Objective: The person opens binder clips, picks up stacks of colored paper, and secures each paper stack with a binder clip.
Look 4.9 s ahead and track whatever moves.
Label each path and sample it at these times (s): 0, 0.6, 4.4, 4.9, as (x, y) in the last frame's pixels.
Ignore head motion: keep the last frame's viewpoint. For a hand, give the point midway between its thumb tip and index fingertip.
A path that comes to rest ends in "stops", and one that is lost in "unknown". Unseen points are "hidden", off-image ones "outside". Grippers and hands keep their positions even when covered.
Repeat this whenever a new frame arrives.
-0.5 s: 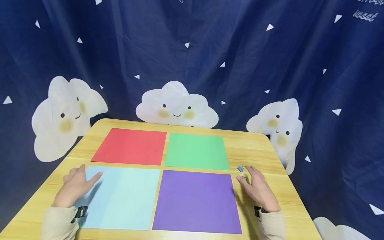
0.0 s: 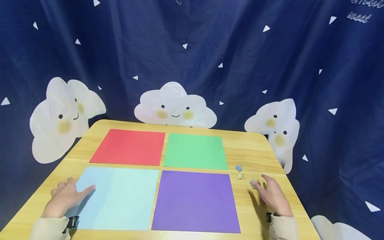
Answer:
light blue paper stack: (112, 198) (112, 198) (108, 180) (119, 173)
teal binder clip: (254, 184) (254, 184) (253, 178) (243, 175)
left hand: (80, 186) (78, 197) (68, 174) (78, 169)
right hand: (257, 179) (256, 191) (255, 178) (246, 175)

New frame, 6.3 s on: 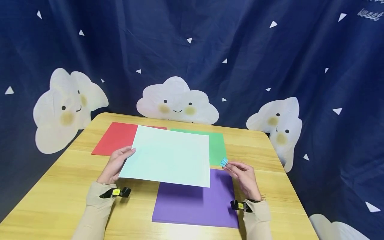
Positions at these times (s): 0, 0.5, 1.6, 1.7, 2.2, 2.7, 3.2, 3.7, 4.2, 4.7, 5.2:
light blue paper stack: (169, 156) (170, 158) (172, 161) (172, 162) (172, 162) (172, 162) (174, 164) (177, 165) (178, 166) (177, 165) (175, 164)
teal binder clip: (224, 163) (221, 164) (217, 164) stops
left hand: (134, 148) (135, 150) (138, 152) (138, 152) (138, 152) (138, 152) (140, 154) stops
right hand: (227, 165) (223, 166) (220, 167) (220, 167) (220, 168) (220, 169) (219, 168) (219, 168) (219, 168) (221, 166) (221, 164)

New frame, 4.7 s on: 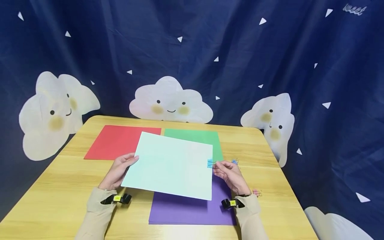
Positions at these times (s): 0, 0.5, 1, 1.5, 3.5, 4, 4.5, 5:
light blue paper stack: (172, 165) (170, 164) (168, 164) (158, 170) (100, 197) stops
teal binder clip: (210, 163) (209, 163) (207, 161) (197, 165) (146, 183) (146, 185) stops
left hand: (137, 157) (136, 157) (132, 156) (118, 161) (54, 192) (54, 190) unknown
right hand: (216, 165) (216, 162) (215, 161) (202, 163) (144, 184) (143, 186) (157, 177) (202, 159)

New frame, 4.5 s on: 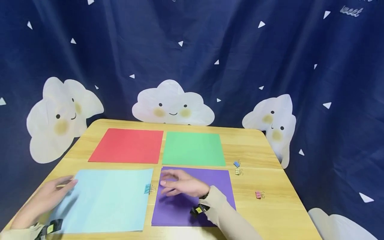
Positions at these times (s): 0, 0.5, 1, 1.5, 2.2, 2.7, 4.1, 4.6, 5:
right hand: (160, 179) (204, 160) (235, 158) (240, 167) (236, 176) stops

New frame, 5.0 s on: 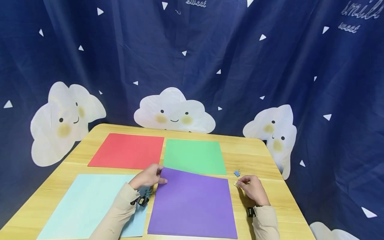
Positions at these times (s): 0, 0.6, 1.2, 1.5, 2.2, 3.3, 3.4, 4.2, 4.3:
purple paper stack: (194, 203) (194, 202) (195, 199) (196, 198) (193, 196) (185, 179) (185, 177) (183, 171) (183, 171)
yellow binder clip: (236, 183) (237, 183) (238, 183) (238, 182) (238, 178) (236, 175) (236, 175) (230, 173) (230, 173)
left hand: (162, 181) (165, 176) (165, 178) (165, 175) (161, 174) (152, 163) (152, 162) (148, 160) (149, 160)
right hand: (237, 184) (238, 183) (239, 181) (239, 180) (241, 177) (240, 175) (240, 175) (232, 171) (232, 171)

